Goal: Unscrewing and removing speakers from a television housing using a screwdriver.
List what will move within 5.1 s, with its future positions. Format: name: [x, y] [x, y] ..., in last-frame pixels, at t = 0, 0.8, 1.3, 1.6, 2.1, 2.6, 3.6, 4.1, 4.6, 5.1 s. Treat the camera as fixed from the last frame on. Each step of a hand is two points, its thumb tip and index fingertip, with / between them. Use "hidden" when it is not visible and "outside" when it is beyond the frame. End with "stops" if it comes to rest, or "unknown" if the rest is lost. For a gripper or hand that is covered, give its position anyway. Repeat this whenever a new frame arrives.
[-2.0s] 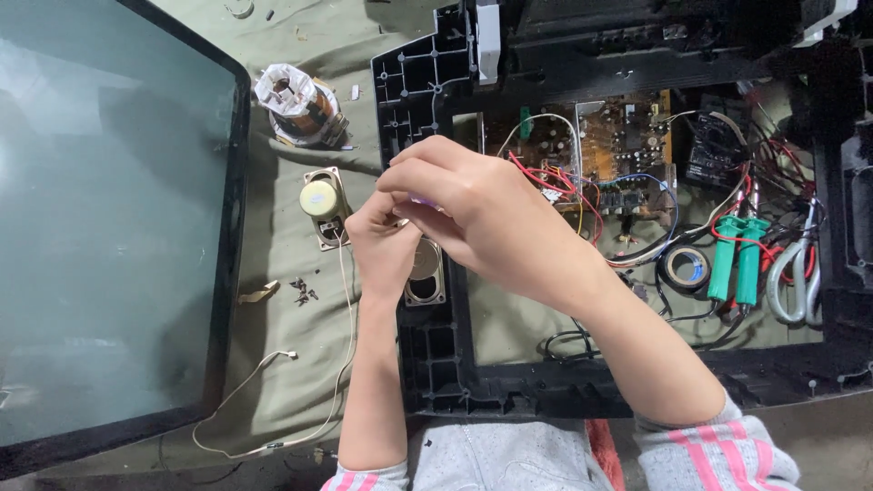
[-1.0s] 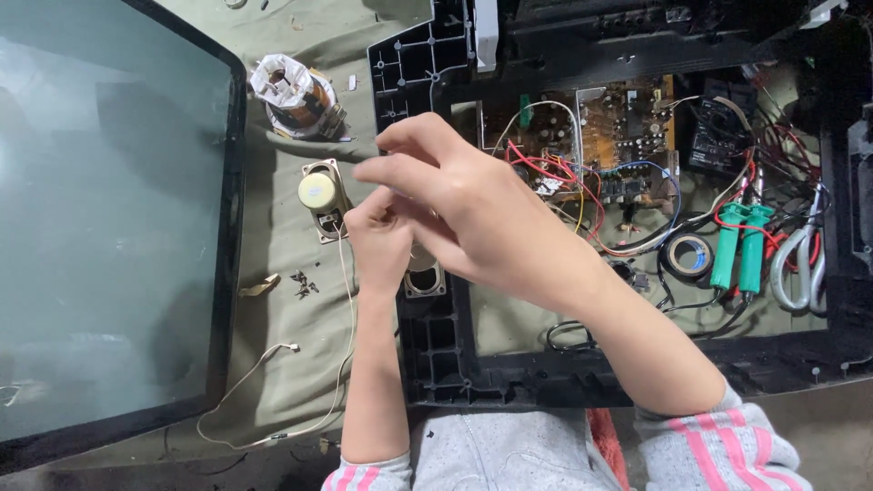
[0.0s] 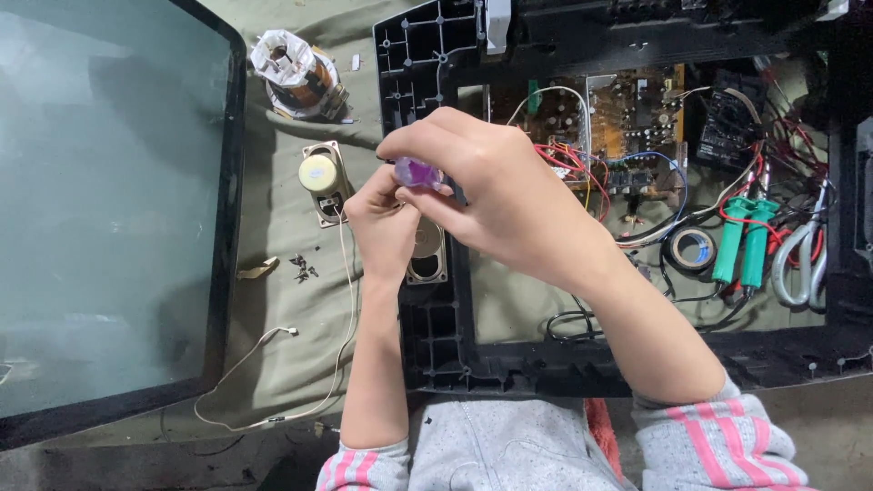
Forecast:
purple-handled screwdriver: [419, 173] [425, 184] [445, 187] [418, 170] [445, 178] [447, 168] [450, 171] [460, 171] [452, 183] [427, 193]
left hand: [426, 189]/[432, 186] [442, 195]/[418, 176] [422, 198]/[436, 180] [440, 181]/[429, 165] [437, 187]/[431, 178] [421, 194]/[422, 205] [430, 195]/[425, 208] [431, 192]/[419, 214] [440, 195]/[429, 202] [436, 201]/[439, 203]
right hand: [405, 185]/[386, 156] [388, 198]/[378, 174] [430, 195]/[364, 142] [400, 188]/[408, 144] [394, 208]/[402, 161] [424, 191]/[396, 146] [437, 178]/[425, 159] [415, 187]/[445, 146] [411, 194]/[419, 170] [456, 182]/[435, 175]

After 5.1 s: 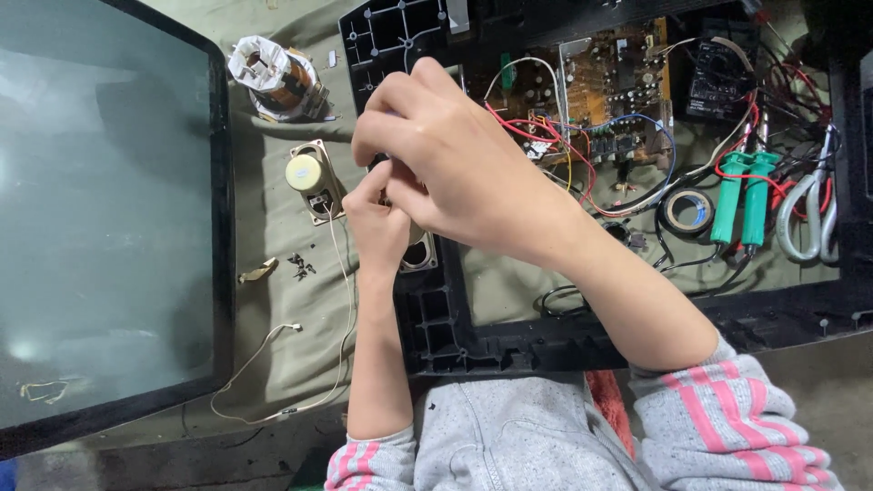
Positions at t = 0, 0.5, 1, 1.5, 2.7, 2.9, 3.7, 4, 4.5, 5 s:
purple-handled screwdriver: [370, 178] [348, 190] [377, 164] [381, 123] [376, 128] [377, 128] [373, 143] [372, 145] stops
left hand: [406, 187]/[408, 189] [408, 172]/[394, 180] [407, 181]/[404, 164] [376, 183]/[383, 159] [403, 174]/[400, 163] [405, 174]/[401, 162] [395, 176]/[397, 167] [393, 177]/[397, 166] stops
right hand: [398, 165]/[373, 160] [364, 163]/[387, 147] [350, 184]/[360, 157] [326, 141]/[357, 113] [343, 151]/[358, 122] [345, 151]/[361, 123] [357, 162]/[349, 142] [355, 164]/[351, 142] [361, 172]/[344, 142] [380, 166]/[338, 140]

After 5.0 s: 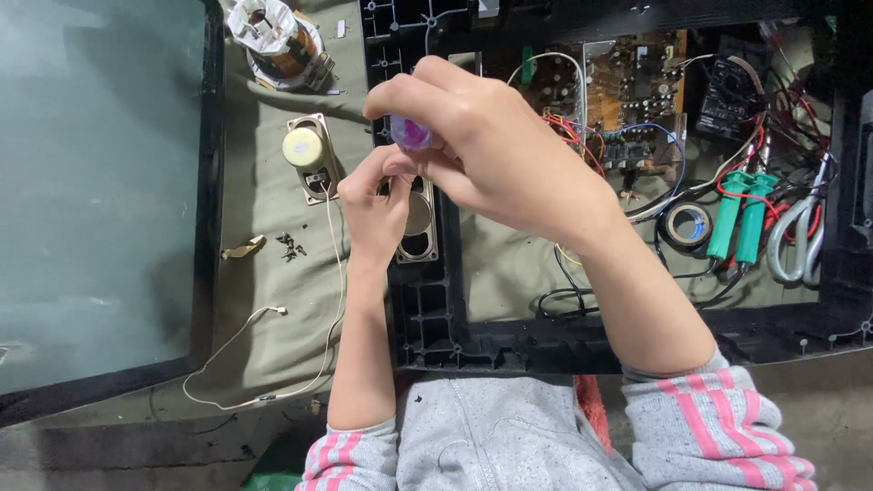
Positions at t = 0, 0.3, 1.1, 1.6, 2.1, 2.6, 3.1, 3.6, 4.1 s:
purple-handled screwdriver: [412, 132] [415, 141] [430, 131] [428, 141] [423, 149] [422, 141] [424, 139] [408, 155] [418, 156]
left hand: [404, 158]/[414, 155] [401, 163]/[412, 161] [414, 158]/[417, 170] [412, 166]/[416, 175] [419, 167]/[425, 176] [413, 157]/[422, 164] [432, 169]/[418, 122] [422, 169]/[396, 143] [408, 171]/[399, 154]
right hand: [413, 149]/[374, 116] [396, 151]/[392, 135] [413, 145]/[401, 136] [412, 157]/[403, 139] [409, 178]/[400, 139] [407, 163]/[395, 131] [407, 148]/[387, 120] [376, 172]/[359, 132] [379, 165]/[391, 139]

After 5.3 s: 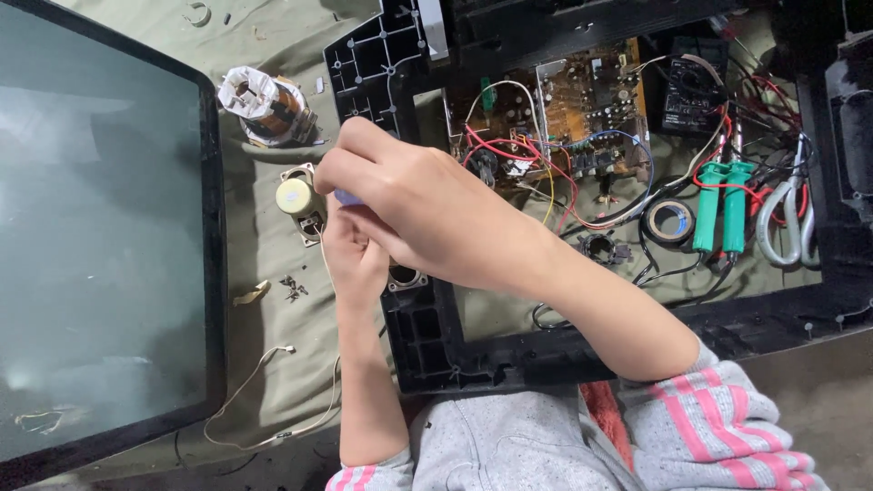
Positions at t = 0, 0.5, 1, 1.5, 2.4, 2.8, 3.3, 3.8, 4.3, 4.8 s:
purple-handled screwdriver: [348, 198] [350, 202] [362, 196] [349, 202] [338, 221] [354, 209] hidden hidden hidden [357, 212]
left hand: [376, 216]/[380, 199] [381, 220]/[373, 191] [378, 216]/[384, 211] [392, 202]/[384, 205] [386, 210]/[381, 212] [385, 212]/[381, 213] [378, 216]/[377, 216] stops
right hand: [351, 213]/[331, 192] [341, 209]/[333, 188] [349, 216]/[355, 179] [333, 214]/[347, 180] [340, 231]/[326, 213] [336, 208]/[352, 191] [335, 214]/[335, 197] [356, 215]/[345, 211] [371, 237]/[341, 217] [366, 205]/[362, 211]

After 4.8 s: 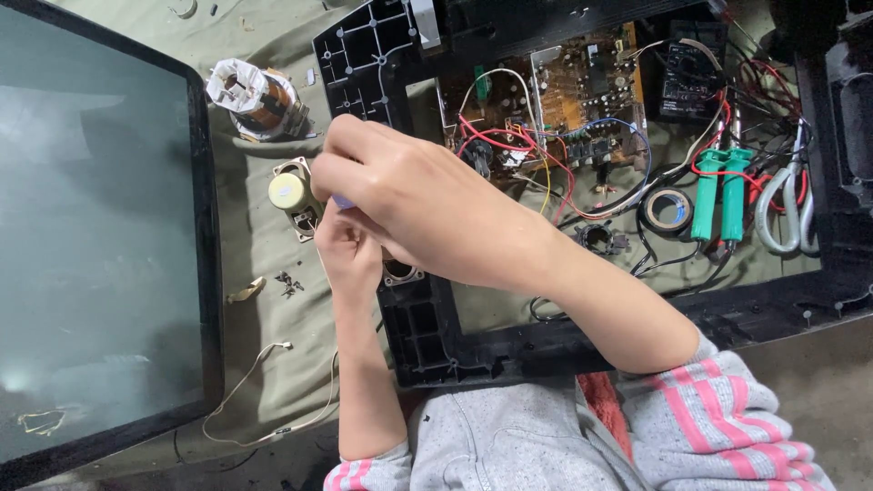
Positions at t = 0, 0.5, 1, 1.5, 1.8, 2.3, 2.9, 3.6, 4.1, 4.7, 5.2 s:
purple-handled screwdriver: [345, 203] [341, 195] [341, 197] [323, 206] [308, 222] [306, 223] [288, 228] [307, 219] [296, 222] [300, 220] [316, 196]
left hand: [368, 213]/[370, 210] [371, 219]/[365, 196] [379, 207]/[353, 168] [376, 202]/[355, 183] [363, 206]/[345, 199] [354, 205]/[347, 189] [348, 212]/[343, 189] [360, 209]/[348, 190] [360, 206]/[335, 194] [359, 215]/[355, 181] [363, 202]/[349, 172]
right hand: [355, 195]/[350, 202] [335, 213]/[334, 186] [319, 223]/[326, 190] [308, 230]/[291, 192] [293, 241]/[275, 228] [288, 235]/[277, 225] [271, 244]/[258, 222] [280, 240]/[266, 200] [279, 244]/[258, 218] [301, 232]/[249, 197] [323, 216]/[282, 191]

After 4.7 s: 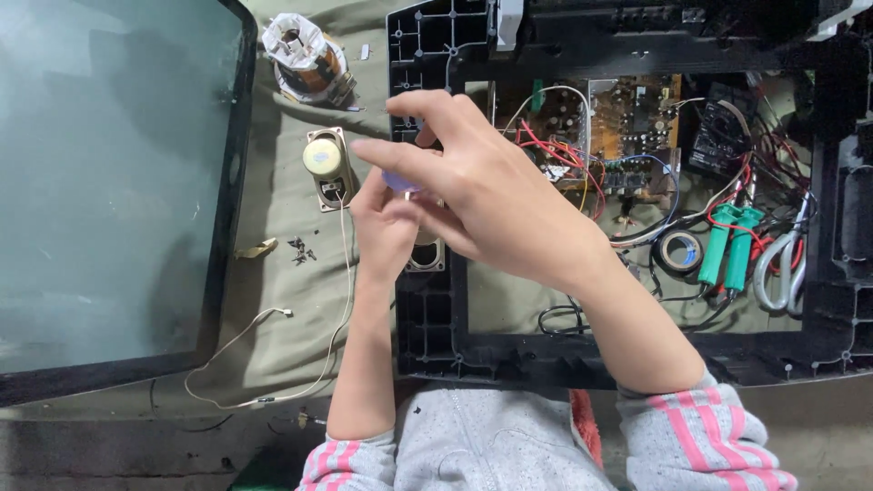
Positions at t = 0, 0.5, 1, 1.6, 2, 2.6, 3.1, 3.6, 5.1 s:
purple-handled screwdriver: [402, 181] [430, 161] [428, 164] [441, 176] [439, 151] [421, 165] [430, 164] [436, 165] [423, 165]
left hand: [418, 195]/[425, 160] [428, 182]/[422, 150] [425, 186]/[430, 155] [434, 185]/[432, 166] [444, 180]/[429, 149] [444, 181]/[433, 157] [445, 180]/[434, 154] [442, 181]/[438, 168] [433, 174]/[430, 169]
right hand: [398, 194]/[363, 147] [428, 182]/[402, 148] [402, 174]/[402, 148] [414, 174]/[413, 164] [422, 163]/[432, 137] [444, 177]/[399, 150] [456, 177]/[407, 154] [429, 175]/[419, 157] [413, 177]/[412, 153]

